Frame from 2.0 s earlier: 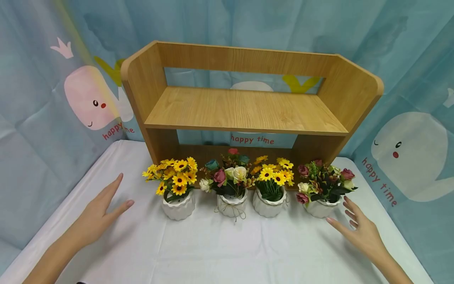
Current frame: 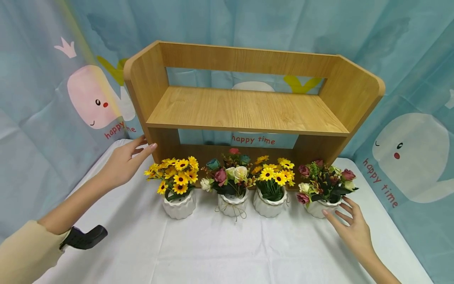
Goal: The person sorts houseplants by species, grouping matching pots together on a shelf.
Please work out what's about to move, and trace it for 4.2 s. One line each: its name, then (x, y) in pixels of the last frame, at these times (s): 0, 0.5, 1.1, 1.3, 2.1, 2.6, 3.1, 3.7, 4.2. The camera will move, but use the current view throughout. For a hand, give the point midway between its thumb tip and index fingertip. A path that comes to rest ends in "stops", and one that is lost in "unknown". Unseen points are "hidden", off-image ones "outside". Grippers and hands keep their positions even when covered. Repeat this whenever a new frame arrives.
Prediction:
white pot of mauve and cream roses: (325, 192) (325, 192) (325, 192) (325, 192) (325, 191) (326, 191) (327, 194) (334, 194) (341, 190)
left hand: (145, 140) (148, 132) (144, 127) stops
right hand: (333, 205) (332, 204) (331, 203) (330, 203) (329, 202) (328, 204) (329, 207) (338, 210) (348, 207)

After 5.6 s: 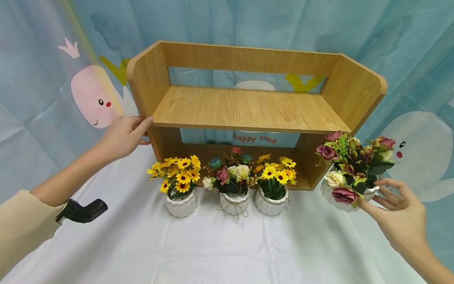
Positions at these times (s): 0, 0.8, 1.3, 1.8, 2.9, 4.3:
white pot of mauve and cream roses: (353, 172) (360, 152) (357, 134) (357, 130) (333, 106) (280, 86)
left hand: (140, 128) (140, 129) (140, 129) (149, 137) stops
right hand: (364, 193) (377, 171) (374, 151) (373, 150) (348, 123) (286, 98)

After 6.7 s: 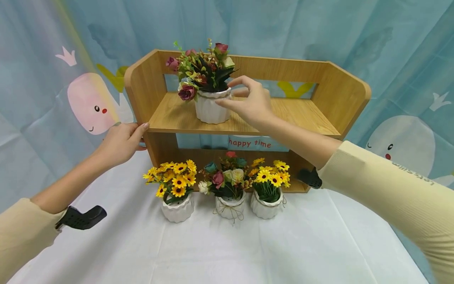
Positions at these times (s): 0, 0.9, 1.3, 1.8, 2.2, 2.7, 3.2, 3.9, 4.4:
right hand: (218, 92) (228, 109) (230, 122) (235, 149) (235, 169) (238, 190) (237, 204) (236, 203) (234, 202)

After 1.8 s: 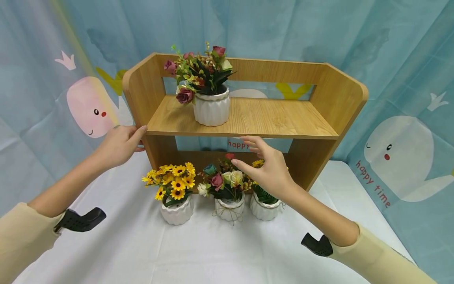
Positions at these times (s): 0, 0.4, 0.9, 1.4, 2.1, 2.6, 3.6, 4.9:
right hand: (233, 151) (233, 170) (237, 191) (236, 206) (235, 205) (233, 203) (229, 200) (228, 197)

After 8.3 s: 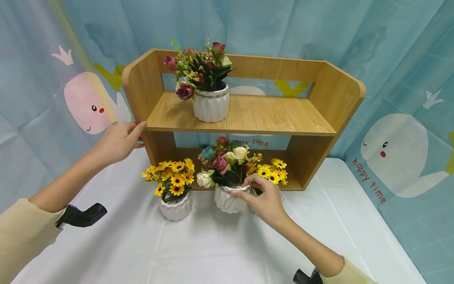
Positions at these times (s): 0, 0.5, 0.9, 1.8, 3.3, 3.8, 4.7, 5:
twine-tied white pot of teal, pink and cream roses: (231, 176) (237, 169) (242, 165) (253, 152) (288, 94) (289, 84) (288, 83) (287, 87)
right hand: (233, 193) (241, 186) (249, 181) (263, 167) (299, 107) (297, 95) (293, 93) (294, 97)

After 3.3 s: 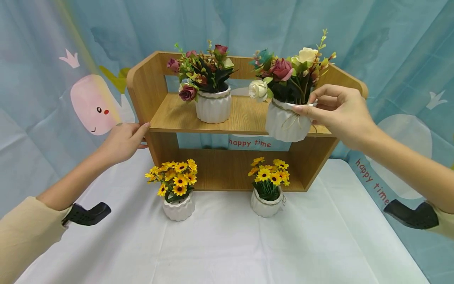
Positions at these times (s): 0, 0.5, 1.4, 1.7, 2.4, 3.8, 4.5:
twine-tied white pot of teal, pink and cream roses: (289, 95) (291, 85) (289, 84) (288, 88) stops
right hand: (301, 108) (299, 96) (295, 94) (296, 98) (308, 91) (304, 149) (292, 173)

